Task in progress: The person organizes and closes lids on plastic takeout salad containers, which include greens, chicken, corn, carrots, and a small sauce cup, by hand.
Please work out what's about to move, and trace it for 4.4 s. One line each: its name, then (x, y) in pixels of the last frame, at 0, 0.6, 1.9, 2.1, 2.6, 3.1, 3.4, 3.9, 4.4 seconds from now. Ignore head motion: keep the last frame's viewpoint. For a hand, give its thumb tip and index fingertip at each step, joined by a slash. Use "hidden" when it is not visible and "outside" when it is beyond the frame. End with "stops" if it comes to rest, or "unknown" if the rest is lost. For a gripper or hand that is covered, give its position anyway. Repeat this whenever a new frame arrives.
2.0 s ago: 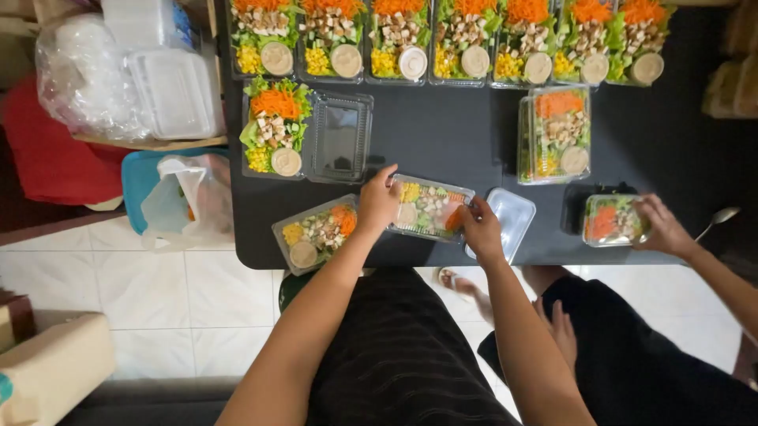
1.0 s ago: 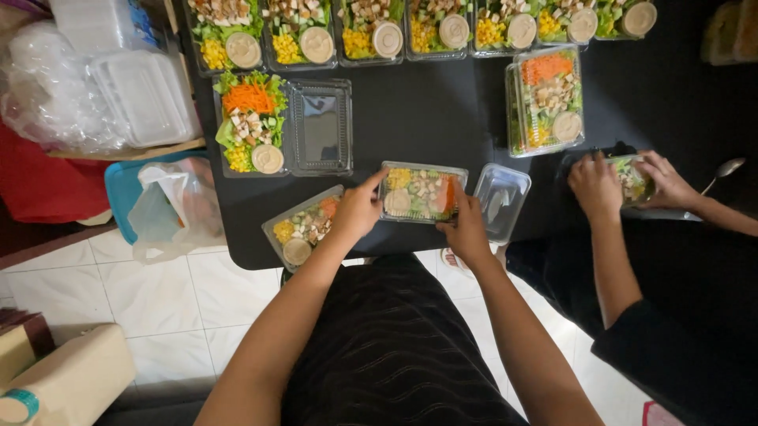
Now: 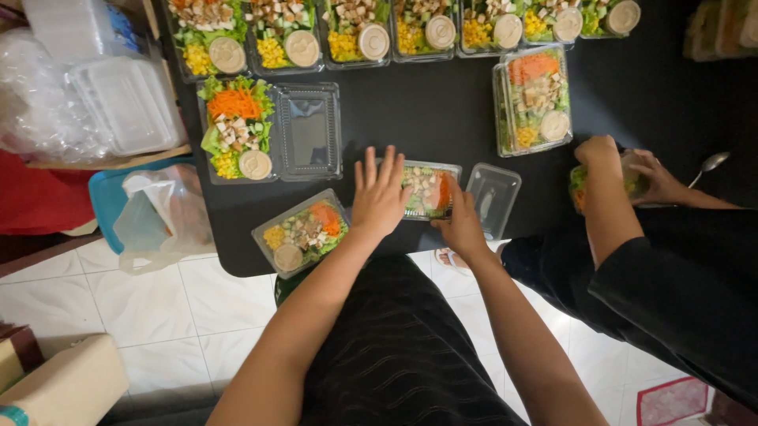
left hand: (411, 190)/(400, 157) (422, 184)/(420, 150) (381, 175)/(380, 158) (382, 178)/(379, 158) (394, 214)/(383, 175) (396, 203)/(386, 165) (389, 199)/(376, 167) (390, 204)/(369, 168) (381, 178)/(370, 158)
right hand: (431, 221)/(450, 173) (429, 218)/(460, 164) (456, 196)/(474, 169) (440, 209)/(467, 171) (438, 206)/(463, 169) (437, 210)/(461, 173) (438, 208)/(462, 172) (435, 207)/(461, 172) (431, 207)/(450, 165)

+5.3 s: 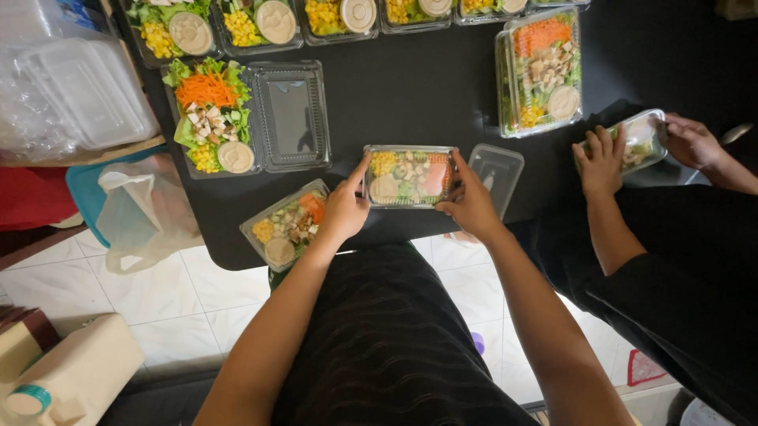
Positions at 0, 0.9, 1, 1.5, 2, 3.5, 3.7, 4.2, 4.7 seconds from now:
clear clamshell salad container: (410, 176) (419, 166) (415, 164) (417, 162) (413, 165) (290, 238) stops
left hand: (364, 201)/(369, 154) (422, 162)/(413, 124) (432, 163)/(433, 126) (447, 161)/(456, 129) (381, 155)/(366, 125) (239, 252)/(237, 243) (261, 284)/(240, 253) (277, 282)/(245, 247) (238, 259)/(223, 242)
right hand: (439, 206)/(456, 151) (442, 201)/(460, 146) (442, 199)/(459, 143) (446, 198)/(463, 139) (442, 169)/(455, 156) (335, 222)/(331, 186) (333, 223)/(323, 197) (331, 225)/(322, 197) (335, 222)/(338, 189)

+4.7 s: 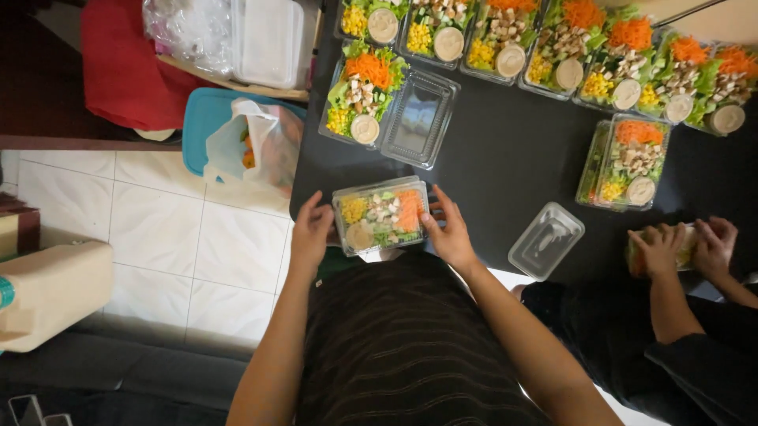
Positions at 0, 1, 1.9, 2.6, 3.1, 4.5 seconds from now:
clear clamshell salad container: (381, 215) (385, 216) (383, 213) (407, 214) (534, 222) (655, 221)
clear clamshell salad container: (375, 202) (375, 202) (375, 202) (375, 202) (389, 207) (504, 177)
left hand: (330, 212)/(318, 194) (336, 203)/(333, 193) (335, 201)/(329, 185) (358, 205)/(354, 186) (387, 185)/(389, 166) (483, 178)/(473, 151)
right hand: (424, 214)/(436, 188) (421, 183)/(418, 192) (429, 181)/(422, 187) (437, 197)/(436, 185) (554, 236)/(560, 233) (503, 286)/(500, 285)

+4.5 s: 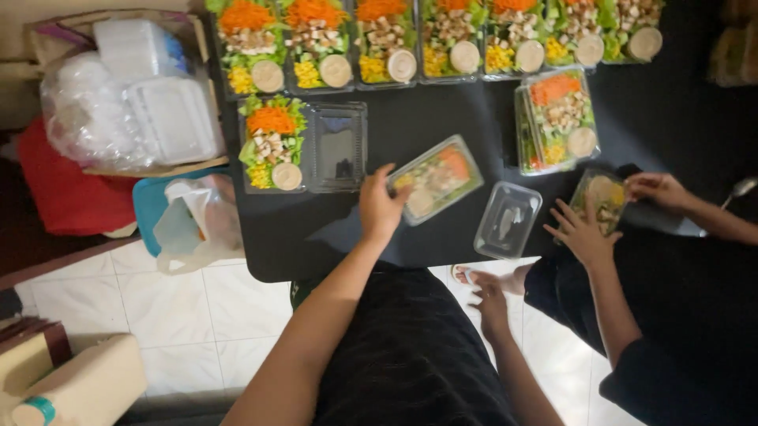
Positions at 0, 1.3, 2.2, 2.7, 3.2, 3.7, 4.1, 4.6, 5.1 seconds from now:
clear clamshell salad container: (272, 146) (310, 227) (312, 225) (306, 224) (311, 224) (309, 224) (309, 225) (314, 229) (318, 240)
left hand: (411, 188)/(392, 166) (266, 298)/(279, 271) (261, 297)/(280, 275) (261, 299)/(278, 276) (262, 299)/(277, 277) (260, 298)/(274, 278) (278, 247)/(278, 212) (292, 228)/(302, 194) (294, 224)/(290, 195)
right hand: (478, 279)/(478, 277) (349, 253)/(344, 203) (353, 231)/(347, 213) (336, 252)/(334, 210) (344, 240)/(342, 212) (346, 251)/(348, 211) (343, 252)/(351, 210) (333, 227)/(336, 203) (345, 223)/(349, 210)

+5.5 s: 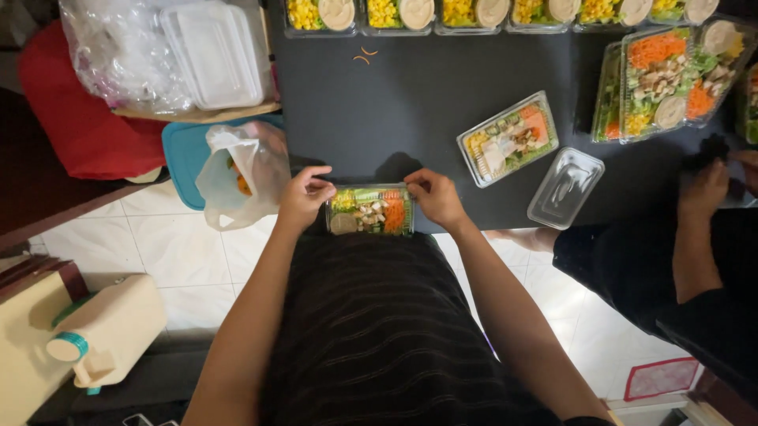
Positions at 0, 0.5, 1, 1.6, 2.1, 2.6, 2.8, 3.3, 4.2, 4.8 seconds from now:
clear clamshell salad container: (508, 138) (508, 138) (508, 138) (508, 138) (508, 138) (508, 138) (508, 138) (508, 138) (541, 179) hidden
clear clamshell salad container: (370, 209) (369, 213) (367, 211) (375, 199) (378, 194) (380, 194) (442, 179) (525, 135) (568, 174) (557, 179)
left hand: (334, 189)/(329, 169) (327, 200)/(329, 192) (332, 246)/(324, 200) (337, 230)/(332, 181) (404, 190)/(387, 153) (343, 181)/(327, 166) (412, 181)/(400, 158) (476, 136)/(474, 126) (480, 157)/(481, 141) (312, 264)/(308, 255)
right hand: (410, 188)/(406, 181) (414, 210)/(405, 191) (411, 233)/(409, 186) (414, 222)/(415, 172) (418, 217)/(421, 170) (419, 206)/(427, 182) (491, 176)/(497, 162) (549, 146)/(582, 143) (588, 191)/(611, 196) (637, 46)/(666, 15)

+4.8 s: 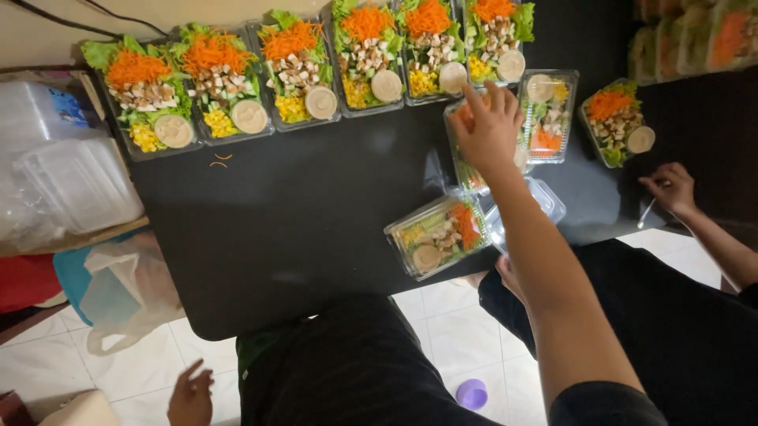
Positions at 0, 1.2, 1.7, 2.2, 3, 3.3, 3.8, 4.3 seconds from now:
clear clamshell salad container: (488, 142) (503, 158) (546, 153) (554, 156) stops
clear clamshell salad container: (459, 150) (468, 146) (510, 147) (513, 150) (521, 156) stops
open salad tray with sauce cup: (494, 39) (494, 39) (494, 39) (497, 41) (502, 50) (455, 105) (405, 163) (402, 165)
left hand: (205, 370)/(203, 360) (231, 386)/(232, 373) (235, 386)/(235, 376) (230, 392)/(228, 382) (228, 369)/(228, 360) (233, 362)/(234, 352) (233, 369)/(234, 359) (236, 374)/(236, 364)
right hand: (451, 116)/(463, 89) (459, 158)/(478, 112) (500, 154)/(530, 103) (493, 82)/(496, 89) (494, 100)/(505, 109) (477, 146)/(487, 142) (442, 166)/(444, 165) (456, 100)/(461, 104)

